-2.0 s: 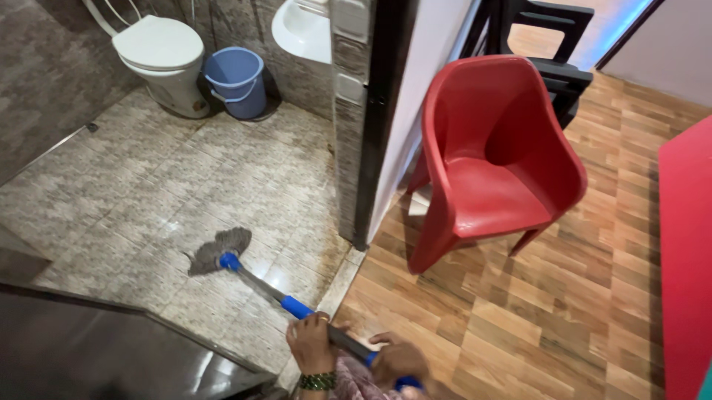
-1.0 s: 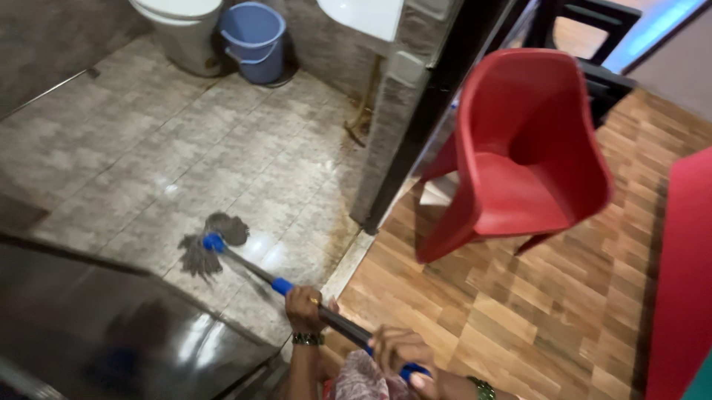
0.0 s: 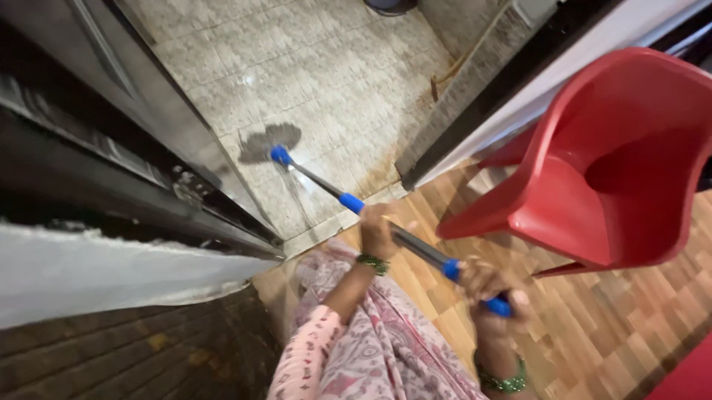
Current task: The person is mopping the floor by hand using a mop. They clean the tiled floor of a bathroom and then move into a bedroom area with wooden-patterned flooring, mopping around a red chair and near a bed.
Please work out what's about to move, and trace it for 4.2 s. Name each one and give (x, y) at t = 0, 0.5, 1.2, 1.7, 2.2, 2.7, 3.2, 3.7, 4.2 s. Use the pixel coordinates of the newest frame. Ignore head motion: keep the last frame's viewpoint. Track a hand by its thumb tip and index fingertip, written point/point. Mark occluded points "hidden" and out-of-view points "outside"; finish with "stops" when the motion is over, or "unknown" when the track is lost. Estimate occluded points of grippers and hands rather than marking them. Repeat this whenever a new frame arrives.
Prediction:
string mop with blue grips: (350, 203) (425, 247) (337, 104) (380, 166) (442, 270) (404, 175) (377, 99) (391, 184) (404, 221)
left hand: (415, 223)/(396, 209) (498, 275)/(491, 264) (344, 153)/(341, 132) (387, 215)/(388, 193) (464, 310)/(466, 293) (421, 219)/(416, 210) (365, 149)/(371, 130) (388, 237)/(387, 214) (421, 269)/(408, 265)
right hand: (519, 298)/(485, 299) outside (355, 188)/(348, 193) (433, 266)/(412, 268) outside (432, 312)/(424, 320) (353, 174)/(357, 171) (376, 301)/(379, 295) (389, 364)/(387, 363)

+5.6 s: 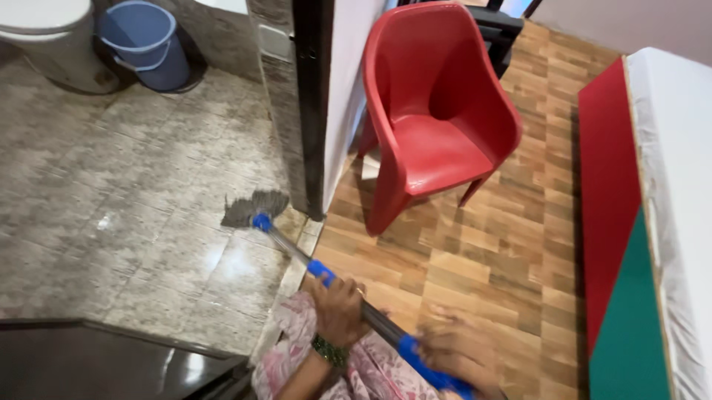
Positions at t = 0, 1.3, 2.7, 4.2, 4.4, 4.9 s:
string mop with blue grips: (320, 272) (211, 212) (282, 292) (373, 304) (338, 299) (188, 280)
left hand: (389, 308)/(364, 291) (245, 249)/(236, 236) (337, 298)/(323, 301) (456, 299)/(438, 306) (416, 286)/(403, 292) (263, 266)/(250, 269)
right hand: (449, 386)/(436, 364) (238, 307)/(236, 295) outside/(355, 386) (544, 332)/(526, 326) (490, 334)/(477, 315) (278, 331)/(261, 317)

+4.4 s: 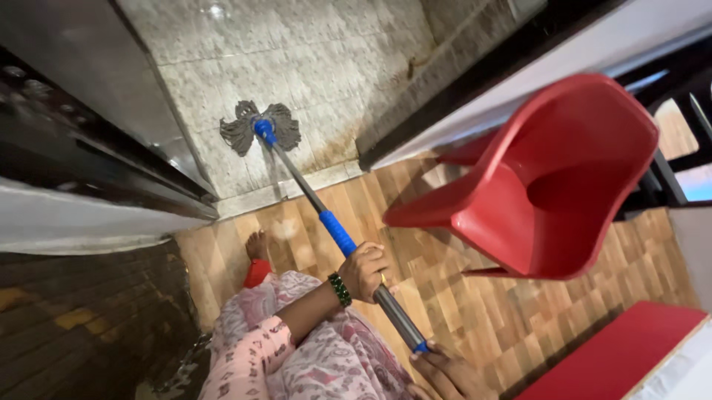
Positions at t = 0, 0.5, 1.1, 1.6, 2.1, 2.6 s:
string mop with blue grips: (337, 233) (263, 101) (221, 15) (219, 27) (182, 34) (245, 31)
left hand: (397, 289)/(384, 282) (312, 153)/(302, 144) (239, 65)/(235, 70) (209, 31)/(205, 39) (127, 3)/(128, 21) outside
right hand: (411, 379)/(418, 357) (287, 203)/(288, 181) (218, 94)/(217, 85) (206, 49)/(224, 43) (188, 56)/(197, 49) (252, 59)/(258, 55)

